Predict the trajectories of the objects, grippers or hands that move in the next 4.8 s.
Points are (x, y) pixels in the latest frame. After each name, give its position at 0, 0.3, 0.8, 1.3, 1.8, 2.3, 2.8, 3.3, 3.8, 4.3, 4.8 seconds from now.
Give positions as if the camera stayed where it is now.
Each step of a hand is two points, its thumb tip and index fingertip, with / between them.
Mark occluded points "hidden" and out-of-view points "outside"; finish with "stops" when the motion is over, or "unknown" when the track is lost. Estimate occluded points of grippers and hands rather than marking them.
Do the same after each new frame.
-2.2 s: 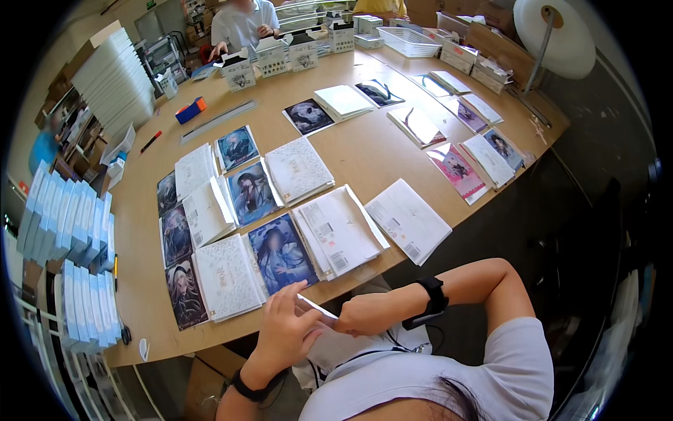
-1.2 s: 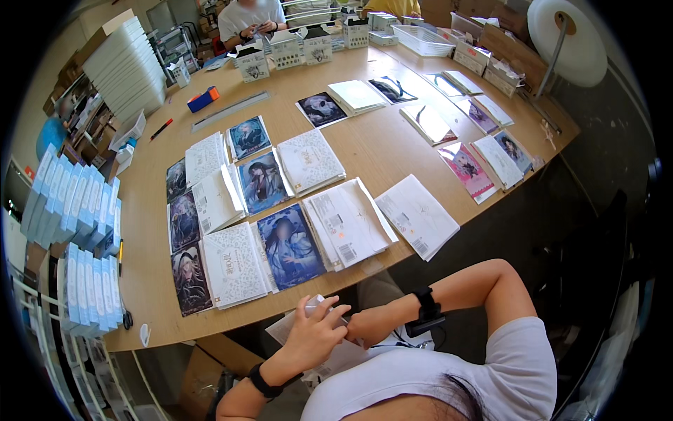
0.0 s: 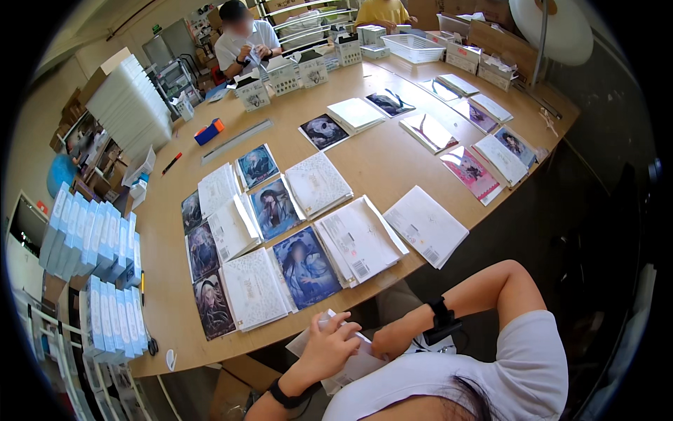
white paper envelope: (343, 356) (345, 358) (345, 358) (339, 355) (353, 345) (346, 326) (348, 330) (350, 334) (342, 327) (347, 323) (325, 318)
left hand: (354, 352)/(353, 347) (351, 355)/(351, 352) (350, 353)/(349, 350) (343, 355)/(339, 354) (341, 347)/(336, 347) (337, 345)/(342, 341) (333, 354)/(337, 355) (338, 356)/(330, 356) (334, 352)/(324, 360) (336, 336)/(331, 340) (342, 339)/(344, 334)
right hand: (391, 365)/(387, 362) (389, 363)/(388, 362) (394, 362)/(393, 360) (370, 345)/(364, 339) (355, 324)/(352, 322) (362, 312)/(359, 312) (364, 310)/(363, 312) (365, 312)/(362, 310) (368, 299)/(357, 298) (354, 307)/(350, 307) (346, 321)/(345, 318)

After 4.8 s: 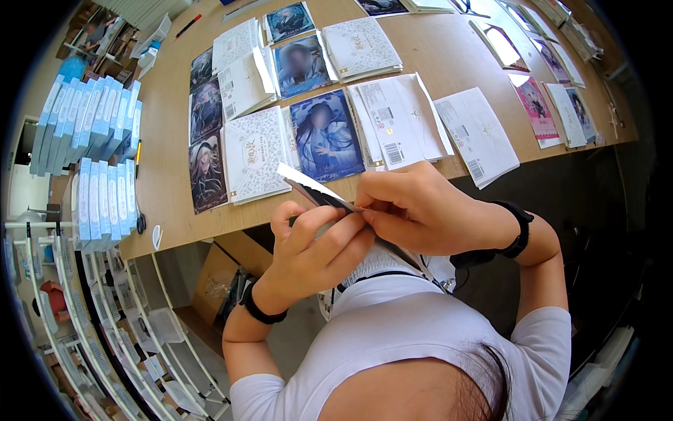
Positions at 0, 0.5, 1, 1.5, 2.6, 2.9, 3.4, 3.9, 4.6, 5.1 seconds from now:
white paper envelope: (342, 205) (323, 180) (321, 176) (330, 170) (473, 148) (511, 107) hidden hidden (634, 117) (630, 114)
blue cartoon character card: hidden (343, 221) (345, 221) (343, 219) (478, 183) (516, 129) hidden hidden (631, 114) (628, 112)
left hand: (355, 239)/(362, 233) (339, 252)/(342, 249) (331, 255)/(335, 252) (324, 242)/(328, 255) (446, 206)/(453, 206) (491, 153)/(498, 151) unknown
right hand: (371, 218)/(372, 213) (393, 195)/(384, 190) (399, 191)/(393, 188) (393, 200)/(396, 191) (510, 181)/(513, 172) (539, 129)/(543, 118) unknown

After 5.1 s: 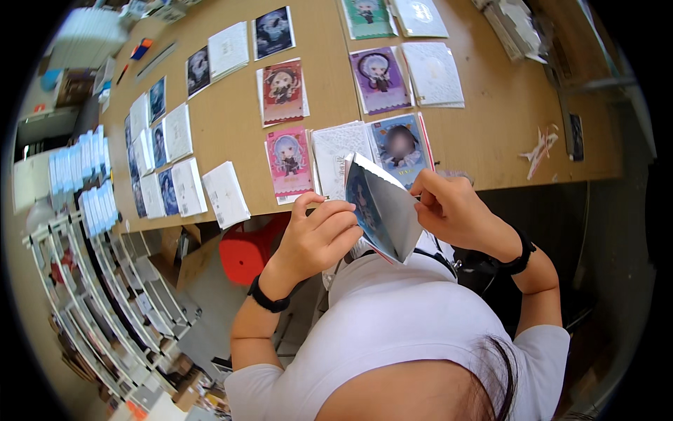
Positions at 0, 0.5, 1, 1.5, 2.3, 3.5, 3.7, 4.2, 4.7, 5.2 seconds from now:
white paper envelope: (389, 208) (387, 202) (405, 198) (458, 190) (479, 150) (477, 197) (472, 195) (491, 201) (505, 207) (472, 200)
blue cartoon character card: (367, 208) (365, 214) (384, 209) (445, 194) (476, 187) hidden hidden hidden hidden hidden
left hand: (349, 233)/(354, 232) (358, 240)/(362, 237) (364, 237)/(373, 235) (414, 218)/(422, 218) (435, 212)/(445, 211) (499, 230)/(501, 235) (501, 224)/(500, 229) (463, 187)/(463, 170) (469, 207)/(446, 211) (428, 174)/(406, 190)
right hand: (421, 209)/(420, 196) (421, 194)/(417, 182) (438, 193)/(420, 175) (483, 199)/(473, 189) (521, 189)/(516, 178) (502, 214)/(500, 203) (499, 208)/(496, 195) (516, 206)/(507, 198) (528, 213)/(520, 208) (492, 208)/(483, 201)

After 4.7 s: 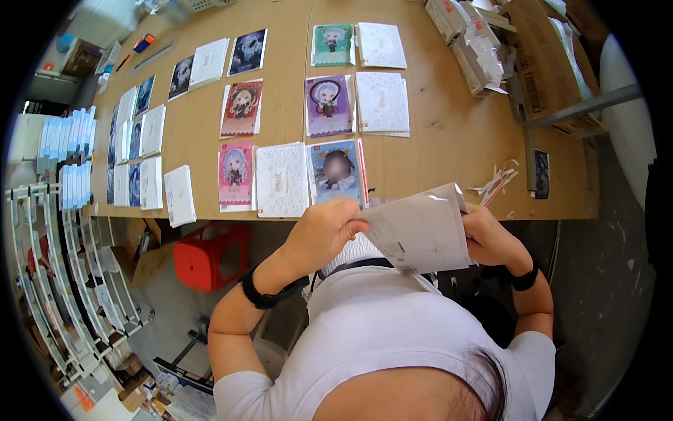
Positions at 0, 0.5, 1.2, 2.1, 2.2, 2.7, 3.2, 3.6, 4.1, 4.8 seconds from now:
white paper envelope: (416, 229) (379, 220) (386, 230) (358, 217) (345, 198) (361, 87) (368, 106) (374, 127) (431, 68) (441, 57)
blue cartoon character card: hidden hidden hidden (438, 213) (453, 191) (353, 131) (344, 151) (346, 160) (412, 79) (425, 56)
left hand: (369, 225)/(346, 227) (324, 186)/(310, 203) (325, 190)/(310, 201) (317, 220)/(317, 213) (300, 208)/(305, 199) (323, 156)/(329, 130) (325, 167)/(318, 142) (322, 169)/(315, 146) (253, 191)/(242, 179) (213, 295)/(205, 292)
right hand: (450, 239)/(439, 233) (406, 231)/(396, 224) (416, 242)/(406, 232) (446, 223)/(448, 226) (473, 202)/(474, 208) (351, 185)/(371, 175) (405, 150)/(415, 123) (388, 191)/(383, 171) (431, 107)/(429, 95) (441, 74)/(441, 70)

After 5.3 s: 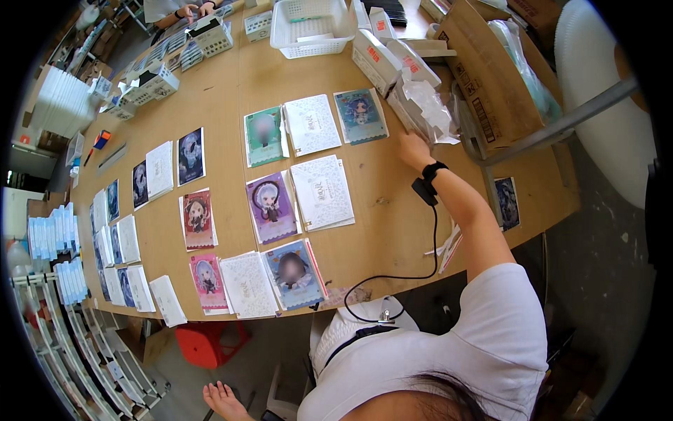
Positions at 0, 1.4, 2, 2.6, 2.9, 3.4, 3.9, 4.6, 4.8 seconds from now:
torn open white cardboard box: (424, 111) (438, 119) (444, 84) (440, 69) (447, 66) (430, 76) stops
left hand: (212, 388)/(204, 385) (222, 384)/(212, 381) (225, 390)/(213, 386) (229, 395)/(220, 394) (230, 389)/(219, 387) (230, 396)/(221, 394) (218, 400)/(213, 399) (163, 346)/(162, 342) (150, 346)/(149, 341)
right hand: (402, 146)/(403, 142) (435, 149)/(442, 147) (448, 112)/(451, 113) (458, 90)/(457, 87) (466, 91)/(463, 91) (479, 89)/(473, 89) (479, 104)/(470, 86) (186, 307)/(171, 275) (189, 299)/(171, 265)

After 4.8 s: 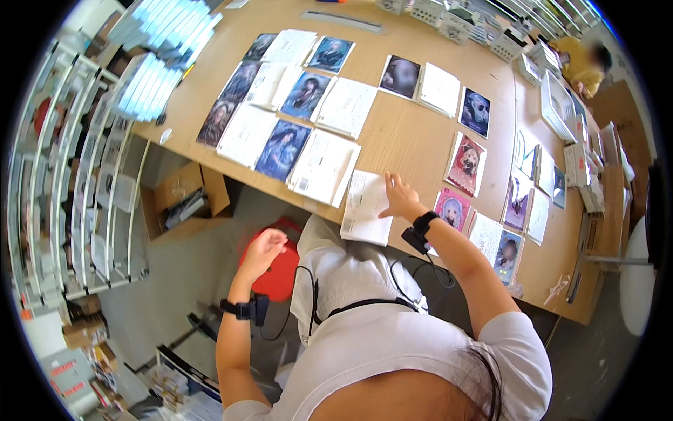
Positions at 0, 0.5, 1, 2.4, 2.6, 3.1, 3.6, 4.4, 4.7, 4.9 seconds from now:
white paper envelope: (368, 207) (369, 212) (378, 208) (266, 243) (267, 243) (267, 243) (268, 244) (266, 249) stops
left hand: (281, 245)/(283, 238) (224, 168)/(226, 167) (215, 173)/(218, 171) (282, 221)/(287, 214) (282, 221)/(288, 214) (281, 222)/(291, 216) (283, 222)/(291, 216) (280, 229)/(282, 229) stops
right hand: (383, 219)/(389, 173) (385, 225)/(395, 189) (411, 205)/(418, 193) (293, 227)/(294, 223) (295, 228)/(294, 225) (295, 225)/(296, 224) (289, 225)/(292, 225) (284, 238)/(286, 228) (283, 241)/(287, 234) (282, 246)/(285, 235)

